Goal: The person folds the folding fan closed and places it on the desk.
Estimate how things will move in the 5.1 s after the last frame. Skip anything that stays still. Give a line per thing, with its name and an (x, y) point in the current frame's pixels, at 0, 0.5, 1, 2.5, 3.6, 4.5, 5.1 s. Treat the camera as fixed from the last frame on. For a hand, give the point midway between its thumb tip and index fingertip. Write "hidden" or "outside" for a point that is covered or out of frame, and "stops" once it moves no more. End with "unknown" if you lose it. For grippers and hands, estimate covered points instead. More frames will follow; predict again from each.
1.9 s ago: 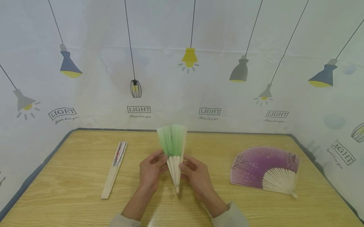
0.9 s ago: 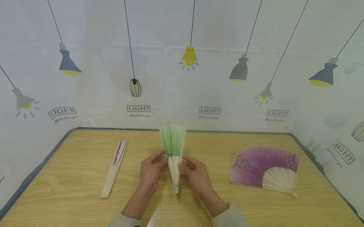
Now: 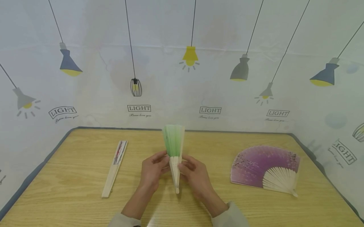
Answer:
green folding fan: (175, 156) (175, 157) (175, 159) (173, 161) (149, 164) (140, 166) (140, 167)
left hand: (170, 151) (171, 151) (173, 152) (172, 154) (151, 156) (140, 159) (140, 161)
right hand: (179, 157) (178, 157) (177, 159) (177, 157) (156, 160) (147, 161) (148, 159)

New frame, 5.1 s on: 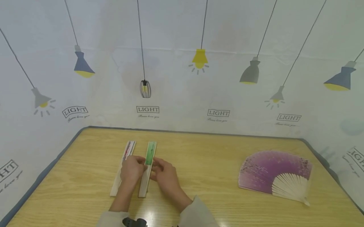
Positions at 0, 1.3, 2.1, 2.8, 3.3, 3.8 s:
purple folding fan: (277, 175) (277, 175) (277, 175) (278, 174) (277, 172) (266, 161)
left hand: (147, 161) (173, 149) (223, 172) (230, 182) (230, 183) (227, 178)
right hand: (156, 159) (188, 157) (283, 168) (306, 178) (303, 179) (288, 181)

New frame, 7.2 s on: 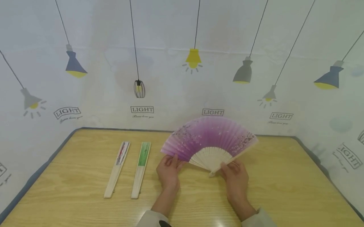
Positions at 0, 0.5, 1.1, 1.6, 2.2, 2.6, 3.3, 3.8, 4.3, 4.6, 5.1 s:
purple folding fan: (210, 146) (211, 147) (210, 148) (209, 149) (207, 150) (205, 151) (204, 153) (203, 154) (203, 155) stops
left hand: (178, 152) (178, 151) (178, 150) (184, 151) (188, 152) (188, 152) (189, 151) stops
right hand: (224, 159) (223, 159) (222, 159) (220, 158) (218, 158) (216, 158) (214, 159) (212, 159) (211, 160) stops

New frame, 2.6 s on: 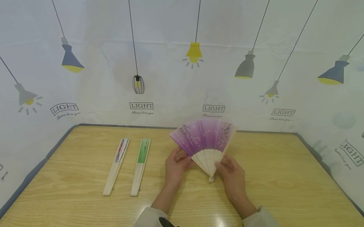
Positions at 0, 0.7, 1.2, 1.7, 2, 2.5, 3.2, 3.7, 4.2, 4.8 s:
purple folding fan: (206, 149) (205, 150) (204, 151) (203, 153) (203, 153) (203, 154) (202, 156) stops
right hand: (217, 156) (214, 156) (213, 157) (212, 158) (211, 158) (210, 159) (209, 159) (208, 159) stops

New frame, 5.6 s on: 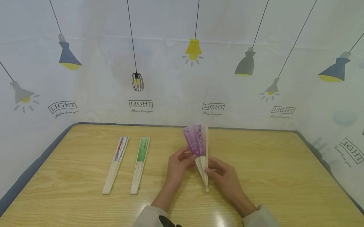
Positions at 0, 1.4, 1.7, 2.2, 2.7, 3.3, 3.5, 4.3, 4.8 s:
purple folding fan: (200, 157) (200, 158) (200, 158) (199, 159) (198, 159) (196, 158) (194, 156) (177, 163) (174, 164)
left hand: (194, 149) (194, 149) (195, 150) (195, 150) (196, 150) (192, 149) (190, 147) (176, 153) (171, 158)
right hand: (205, 160) (204, 161) (203, 162) (202, 162) (202, 163) (202, 160) (197, 159) (180, 162) (177, 164)

